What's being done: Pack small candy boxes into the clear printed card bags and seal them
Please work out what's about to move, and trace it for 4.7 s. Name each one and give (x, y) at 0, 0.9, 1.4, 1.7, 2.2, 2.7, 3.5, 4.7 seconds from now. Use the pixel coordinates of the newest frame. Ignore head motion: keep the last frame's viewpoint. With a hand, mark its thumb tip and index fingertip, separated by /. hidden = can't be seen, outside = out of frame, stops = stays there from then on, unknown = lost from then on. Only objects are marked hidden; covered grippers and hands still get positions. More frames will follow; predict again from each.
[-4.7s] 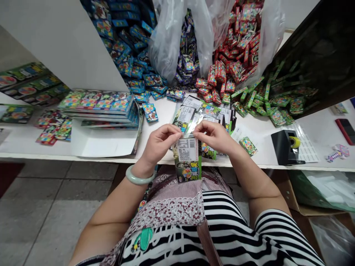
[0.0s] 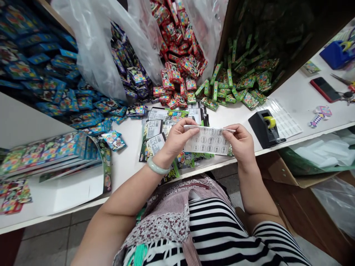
white sticker sheet: (207, 140) (209, 143) (209, 147) (208, 149) (206, 139) (200, 133) (226, 137) (226, 137)
green candy box: (226, 150) (226, 150) (226, 150) (226, 150) (226, 150) (242, 137) (229, 142) (229, 141)
left hand: (200, 130)/(194, 128) (204, 135)/(200, 134) (200, 131)/(195, 133) (200, 130)/(195, 132) (193, 131)/(190, 130) (191, 126)/(187, 123) (216, 141)/(219, 139) (186, 134)/(189, 125)
right hand: (221, 131)/(224, 131) (213, 138)/(216, 137) (213, 136)/(218, 140) (212, 138)/(218, 142) (227, 135)/(229, 128) (238, 143)/(241, 134) (240, 137)/(235, 134) (226, 139)/(230, 142)

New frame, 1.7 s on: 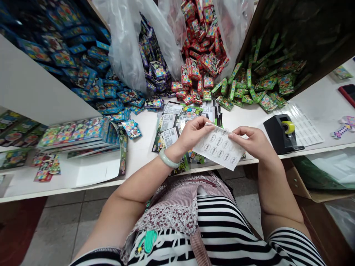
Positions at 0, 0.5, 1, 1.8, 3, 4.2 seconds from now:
clear printed card bag: hidden hidden hidden hidden (196, 143) (170, 165)
white sticker sheet: (220, 147) (218, 137) (213, 131) (239, 137) stops
green candy box: (239, 150) (239, 150) (256, 139) (241, 143) stops
left hand: (216, 127)/(210, 128) (208, 128)/(204, 126) (205, 123)/(202, 120) (228, 140)/(231, 139) (200, 130)/(204, 121) (166, 148)/(166, 145)
right hand: (227, 135)/(232, 141) (241, 135)/(244, 129) (252, 145)/(255, 136) (254, 139)/(249, 136) (241, 139)/(244, 142) (162, 145)/(174, 143)

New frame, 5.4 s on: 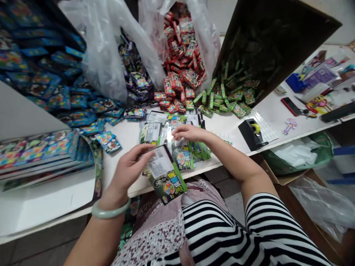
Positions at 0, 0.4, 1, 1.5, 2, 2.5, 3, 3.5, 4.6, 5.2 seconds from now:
clear printed card bag: (165, 168) (148, 154) (147, 155) (148, 156) (158, 158) (159, 160) (166, 160) (159, 157) (162, 158) (166, 156)
green candy box: hidden hidden (237, 112) (236, 113) (219, 110) (203, 125) (202, 130) (196, 144) (189, 150) (187, 151)
left hand: (152, 152)/(153, 148) (120, 149)/(114, 144) (122, 151)/(117, 146) (125, 151)/(118, 147) (135, 157)/(128, 150) (141, 160)/(131, 148) (156, 173)/(161, 150) (155, 169)/(155, 145) (161, 172)/(158, 144) (165, 172)/(161, 144)
right hand: (176, 135)/(173, 136) (235, 111)/(243, 103) (238, 104)/(241, 99) (234, 106)/(236, 106) (223, 112)/(227, 117) (209, 124)/(208, 120) (208, 125)/(203, 125) (194, 146)/(189, 138) (196, 158)/(180, 149) (188, 160)/(171, 145)

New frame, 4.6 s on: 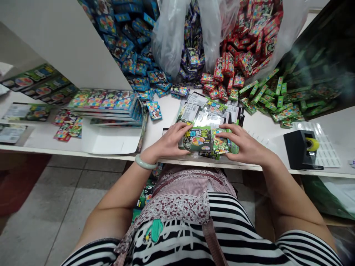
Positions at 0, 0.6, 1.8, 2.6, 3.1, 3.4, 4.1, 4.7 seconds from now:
clear printed card bag: (195, 139) (199, 138) (186, 130) (189, 134) (192, 138) (194, 140) (182, 131) (177, 132)
red candy box: hidden hidden (225, 104) (217, 125) (215, 134) (215, 139) hidden hidden
left hand: (189, 151)/(195, 125) (192, 153)/(198, 125) (186, 145)/(182, 117) (186, 148)/(186, 122) (187, 152)/(190, 125) (188, 153)/(193, 126) (184, 148)/(179, 119) (179, 149)/(170, 119)
right hand: (227, 151)/(215, 137) (218, 150)/(208, 130) (233, 104)/(232, 103) (218, 134)/(215, 119) (218, 142)/(208, 127) (219, 145)/(207, 132) (202, 103)/(201, 101) (181, 95)/(187, 90)

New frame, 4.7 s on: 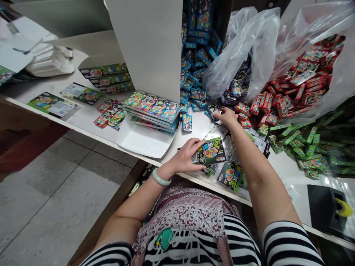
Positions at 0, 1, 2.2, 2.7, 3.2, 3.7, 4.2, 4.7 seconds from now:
clear printed card bag: (210, 152) (210, 151) (218, 163) (219, 161) (221, 165) (216, 159) (201, 163) (196, 149)
purple candy box: (214, 112) (240, 148) (244, 168) (245, 165) (243, 170) (229, 162) hidden hidden
blue candy box: (187, 123) (187, 123) (187, 123) (187, 123) (187, 123) (187, 123) (187, 123) (232, 140)
left hand: (205, 169)/(208, 140) (207, 169)/(211, 142) (208, 177)/(221, 153) (210, 174)/(221, 150) (211, 179)/(223, 154) (210, 176)/(216, 147) (197, 188)/(201, 151) (194, 168)/(193, 140)
right hand: (213, 115)/(219, 111) (234, 158)/(238, 140) (247, 175)/(236, 158) (244, 175)/(240, 158) (241, 181)/(235, 162) (236, 169)/(227, 159) (182, 127)/(192, 114) (235, 149)/(230, 144)

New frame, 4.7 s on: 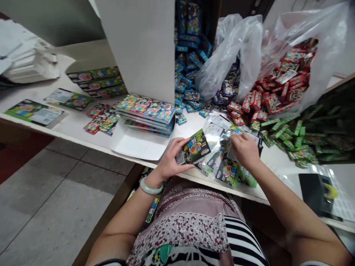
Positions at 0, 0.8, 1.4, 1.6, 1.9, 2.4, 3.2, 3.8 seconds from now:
clear printed card bag: (194, 148) (203, 151) (215, 158) (216, 156) (216, 151) (218, 154) (224, 158) (220, 175)
blue candy box: (227, 137) (237, 144) (239, 158) (242, 156) (247, 146) (243, 153) hidden hidden
left hand: (193, 166)/(190, 139) (201, 164)/(202, 142) (207, 173)/(216, 147) (207, 171)/(217, 145) (208, 167)/(215, 140) (210, 170)/(218, 143) (218, 157)/(214, 137) (217, 159)/(216, 154)
right hand: (231, 145)/(226, 141) (234, 155)/(228, 136) (238, 167)/(229, 148) (240, 164)/(230, 145) (241, 155)/(237, 129) (236, 168)/(230, 142) (240, 150)/(240, 138) (235, 158)/(234, 159)

